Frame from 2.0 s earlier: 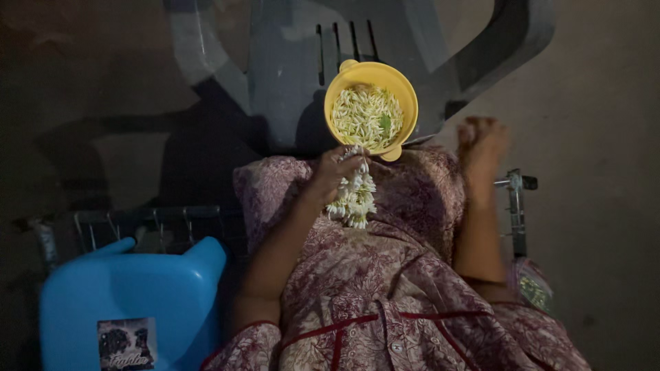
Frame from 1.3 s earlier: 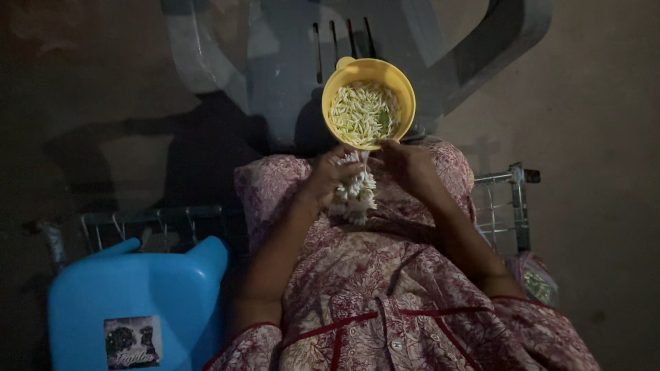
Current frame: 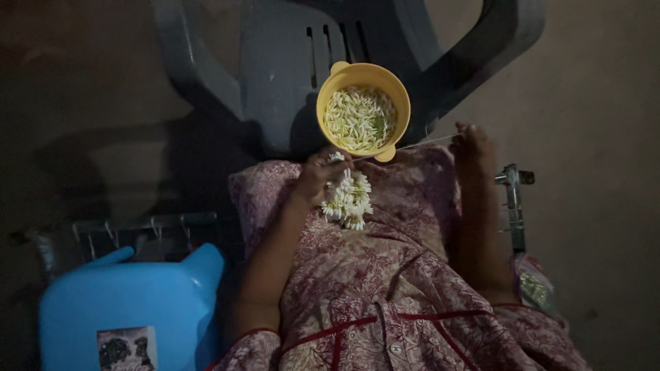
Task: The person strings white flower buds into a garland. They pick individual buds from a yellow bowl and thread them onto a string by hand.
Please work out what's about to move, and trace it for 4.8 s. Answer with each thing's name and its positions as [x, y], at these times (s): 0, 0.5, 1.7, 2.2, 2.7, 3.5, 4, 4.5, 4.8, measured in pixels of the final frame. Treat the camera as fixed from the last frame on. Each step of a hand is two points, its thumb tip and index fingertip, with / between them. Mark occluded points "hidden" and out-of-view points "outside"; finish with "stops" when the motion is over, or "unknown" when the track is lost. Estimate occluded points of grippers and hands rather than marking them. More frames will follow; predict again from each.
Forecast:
white flower bud garland on a string: [349, 198] [351, 197] [348, 191] [346, 189] [346, 189] [342, 190] [341, 187] [346, 192] [345, 192]
left hand: [347, 164]/[347, 156] [345, 171]/[347, 165] [341, 157]/[345, 151] [339, 156]/[338, 148] [331, 149]/[332, 149] [331, 149]/[333, 145] [312, 170]/[334, 146] [333, 151]/[331, 150] [331, 148]/[331, 149]
right hand: [472, 126]/[460, 125] [383, 105]/[376, 101] [368, 112]/[367, 110] [372, 116]/[375, 101] [359, 129]/[360, 119] [373, 108]/[372, 101] [362, 140]/[355, 136] [341, 153]/[340, 142] [339, 154]/[341, 150]

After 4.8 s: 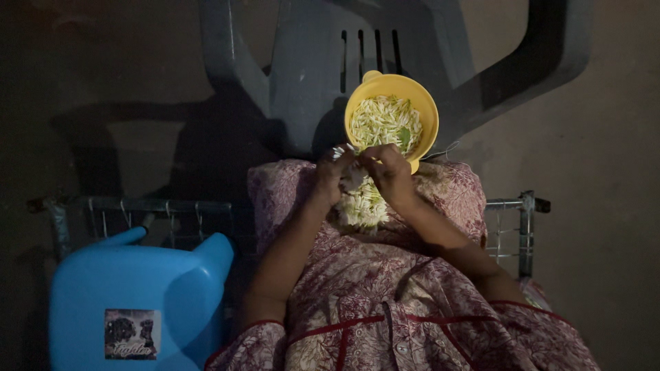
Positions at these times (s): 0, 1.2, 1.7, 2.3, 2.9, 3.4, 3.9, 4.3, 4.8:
left hand: [353, 153]/[352, 154] [360, 163]/[359, 153] [376, 182]/[383, 177] [372, 176]/[372, 162] [368, 174]/[369, 164] [368, 170]/[372, 164] stops
right hand: [362, 160]/[365, 157] [396, 164]/[390, 168] [400, 155]/[395, 155] [399, 162]/[384, 171] [383, 174]/[373, 160] [400, 160]/[378, 160] [457, 154]/[438, 158] [489, 149]/[490, 149] [376, 118]/[381, 116]

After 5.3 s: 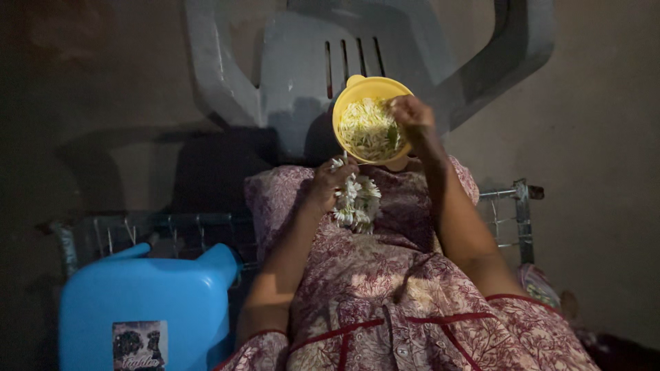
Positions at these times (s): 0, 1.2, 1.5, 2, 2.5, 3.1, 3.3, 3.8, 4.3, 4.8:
left hand: [351, 168]/[352, 165] [350, 164]/[347, 163] [348, 166]/[345, 166] [351, 168]/[350, 164] [347, 164]/[346, 163] [337, 172]/[344, 161] [343, 166]/[347, 161] [348, 171]/[342, 164] [346, 168]/[342, 162] [347, 162]/[336, 158]
right hand: [397, 105]/[391, 106] [360, 166]/[359, 161] [358, 171]/[355, 165] [367, 100]/[366, 93] [370, 152]/[369, 150] [352, 163]/[349, 163] [363, 151]/[357, 153] [361, 105]/[362, 103] [377, 102]/[377, 97] [358, 167]/[353, 161]

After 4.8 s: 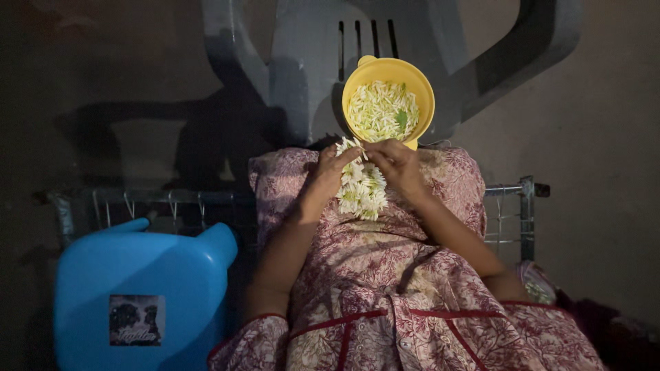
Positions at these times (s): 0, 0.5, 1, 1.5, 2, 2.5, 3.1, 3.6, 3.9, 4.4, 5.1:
left hand: [357, 150]/[346, 145] [362, 156]/[359, 152] [325, 186]/[349, 155] [360, 155]/[360, 146] [377, 185]/[382, 179] [372, 175]/[372, 157] [377, 183]/[381, 170] [365, 161]/[370, 157] [367, 171]/[368, 164] [360, 165]/[364, 162] [360, 161]/[365, 155]
right hand: [370, 155]/[365, 149] [368, 158]/[368, 149] [388, 163]/[382, 166] [392, 159]/[386, 160] [398, 167]/[389, 163] [418, 171]/[407, 177] [398, 169]/[383, 145] [405, 156]/[380, 151] [413, 147]/[402, 154] [488, 150]/[489, 157] [390, 99]/[389, 92]

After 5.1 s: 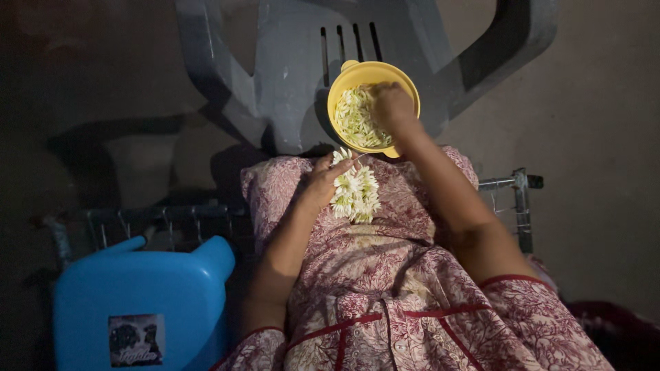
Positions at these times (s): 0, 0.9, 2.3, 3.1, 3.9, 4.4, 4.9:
left hand: [349, 164]/[355, 158] [349, 165]/[350, 157] [347, 161]/[349, 156] [344, 156]/[341, 156] [343, 156]/[345, 150] [341, 155]/[343, 155] [342, 157]/[345, 159]
right hand: [377, 101]/[375, 94] [393, 104]/[389, 102] [365, 150]/[360, 151] [370, 93]/[374, 90] [392, 101]/[381, 104] [350, 153]/[344, 152] [365, 103]/[363, 95]

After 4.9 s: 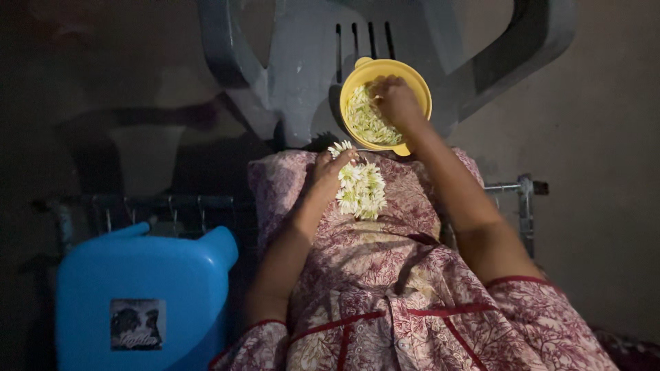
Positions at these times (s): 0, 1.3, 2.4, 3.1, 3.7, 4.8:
left hand: [350, 152]/[353, 154] [351, 150]/[353, 150] [355, 154]/[349, 150] [358, 149]/[356, 141] [373, 170]/[377, 164] [360, 154]/[352, 147]
right hand: [376, 99]/[375, 91] [396, 94]/[389, 92] [366, 154]/[360, 150] [377, 164]/[374, 168] [427, 143]/[426, 135] [373, 170]/[369, 144]

